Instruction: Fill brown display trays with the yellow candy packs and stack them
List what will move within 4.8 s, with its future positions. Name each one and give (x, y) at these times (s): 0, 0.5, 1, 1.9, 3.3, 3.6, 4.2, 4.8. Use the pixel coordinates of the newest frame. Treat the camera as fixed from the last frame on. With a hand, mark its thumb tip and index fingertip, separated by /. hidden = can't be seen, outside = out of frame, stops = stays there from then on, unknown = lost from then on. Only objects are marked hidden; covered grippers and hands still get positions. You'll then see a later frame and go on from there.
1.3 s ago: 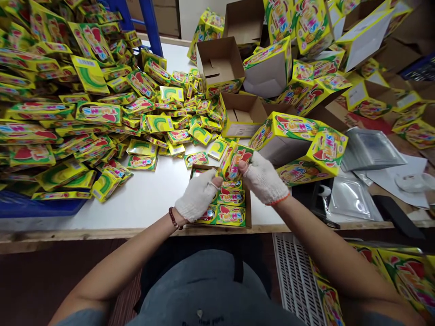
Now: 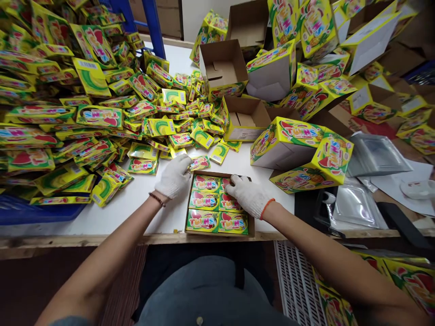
yellow candy pack: (198, 164) (180, 168) (213, 188) (201, 228) stops
yellow candy pack: (143, 166) (143, 166) (143, 166) (171, 177) (201, 205) stops
yellow candy pack: hidden hidden hidden hidden (187, 182) (209, 175) (201, 188) (203, 185)
left hand: (189, 173)/(197, 170) (181, 174)/(182, 167) (182, 184)/(194, 186) (168, 185)/(163, 172) (185, 204)/(172, 171) (191, 193)/(188, 172) (191, 186)/(192, 177) (182, 159)/(181, 149)
right hand: (238, 192)/(229, 190) (242, 195)/(233, 191) (214, 192)/(210, 186) (217, 202)/(210, 197) (196, 206)/(193, 181) (212, 178)/(209, 173) (211, 190)/(207, 185) (207, 200)/(213, 180)

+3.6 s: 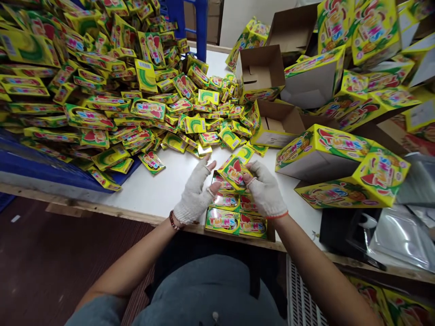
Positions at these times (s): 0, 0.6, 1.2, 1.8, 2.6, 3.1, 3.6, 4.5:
yellow candy pack: (236, 170) (224, 183) stops
yellow candy pack: hidden hidden hidden hidden (204, 148) (204, 148) (229, 159) (251, 202)
left hand: (219, 184)/(217, 165) (214, 180)/(216, 171) (208, 154)/(208, 145) (212, 142)/(210, 135) (237, 226)/(241, 216) (229, 175)/(225, 174) (222, 171)/(227, 149) unknown
right hand: (240, 173)/(236, 169) (235, 186)/(231, 181) (230, 195)/(236, 177) (242, 186)/(239, 180) (265, 216)/(259, 214) (257, 220)/(249, 215) (263, 181)/(259, 176) (253, 202)/(251, 201)

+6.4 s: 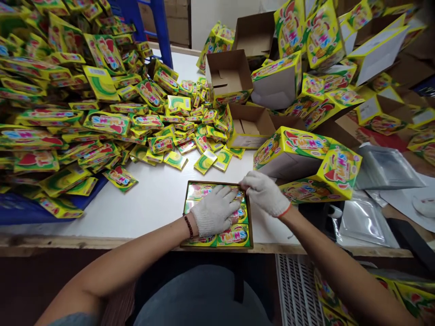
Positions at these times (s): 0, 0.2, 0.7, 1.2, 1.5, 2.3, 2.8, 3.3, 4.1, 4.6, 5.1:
yellow candy pack: (205, 163) (205, 163) (204, 167) (201, 148) (201, 238) (198, 241) stops
yellow candy pack: (175, 160) (175, 160) (177, 162) (166, 168) (163, 187) (171, 212) (182, 239) (181, 233) (199, 213) stops
yellow candy pack: hidden hidden hidden hidden hidden (165, 167) (165, 167) (165, 167) (165, 167) (168, 163) (193, 177)
left hand: (238, 220)/(239, 205) (239, 217)/(235, 209) (174, 166)/(179, 164) (169, 169)/(174, 163) (156, 181)/(169, 175) (175, 214)/(184, 203) (180, 244)/(194, 236) (181, 233)/(194, 222) (162, 190)/(170, 187) (179, 181)/(179, 174) (196, 187)/(184, 164)
right hand: (246, 184)/(240, 188) (228, 168)/(222, 169) (214, 166)/(212, 163) (218, 175)/(212, 162) (211, 225)/(210, 223) (208, 220)/(200, 214) (205, 216)/(191, 214) (203, 225)/(186, 221) (196, 203)/(189, 201) (194, 232)/(189, 214) (205, 188)/(203, 173)

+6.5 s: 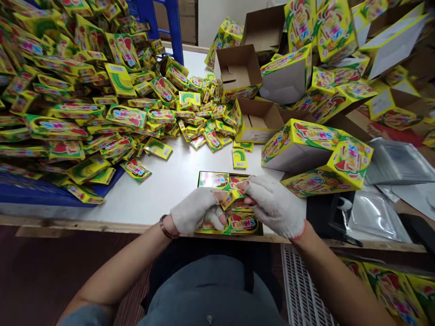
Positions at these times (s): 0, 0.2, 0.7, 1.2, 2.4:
yellow candy pack: (232, 196) (242, 219) (236, 225) (244, 215) (244, 215)
yellow candy pack: hidden hidden hidden (249, 177) (243, 194)
left hand: (228, 191)/(228, 207) (206, 163)/(204, 169) (215, 148)/(212, 129) (232, 179)/(232, 148) (258, 177)/(256, 141)
right hand: (246, 199)/(233, 194) (247, 206)/(242, 210) (241, 214)/(233, 209) (246, 172)/(240, 168) (252, 153)/(244, 156)

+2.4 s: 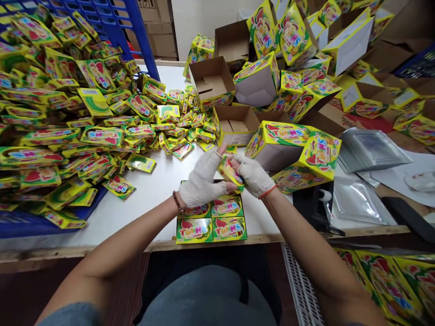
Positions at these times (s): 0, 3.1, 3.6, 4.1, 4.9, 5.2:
yellow candy pack: (230, 171) (222, 185) stops
clear plastic bag: hidden hidden hidden (367, 185) (249, 174) (242, 173)
left hand: (233, 185)/(227, 151) (224, 215)/(218, 191) (220, 214)/(218, 189) (221, 215)/(220, 188) (234, 207)/(234, 185) (232, 207)/(233, 186)

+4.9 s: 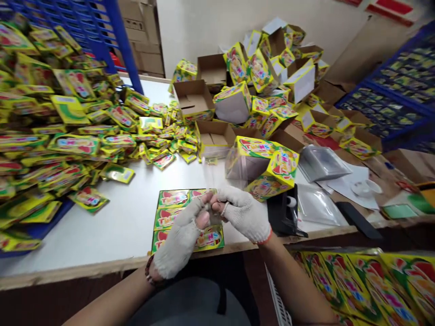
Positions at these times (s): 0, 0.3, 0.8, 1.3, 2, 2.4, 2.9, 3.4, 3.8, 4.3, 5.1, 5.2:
clear plastic bag: (222, 184) (215, 182) (215, 186) (215, 183) (215, 185) (218, 185) (215, 186) stops
left hand: (207, 214)/(210, 194) (204, 214)/(208, 195) (204, 217)/(208, 198) (203, 217)/(209, 200) (205, 219)/(210, 201) (208, 222)/(211, 197) (209, 226)/(209, 198) (212, 221)/(211, 200) (211, 222)/(213, 198) (207, 219)/(212, 202) (203, 217)/(208, 200) (203, 218)/(209, 201)
right hand: (211, 204)/(212, 210) (205, 208)/(207, 212) (203, 210)/(206, 217) (202, 210)/(208, 217) (202, 210)/(207, 221) (205, 206)/(206, 208) (203, 205)/(207, 211) (201, 206)/(207, 216) (203, 203)/(206, 210) (202, 205)/(205, 210) (200, 209)/(205, 215) (202, 207)/(205, 215)

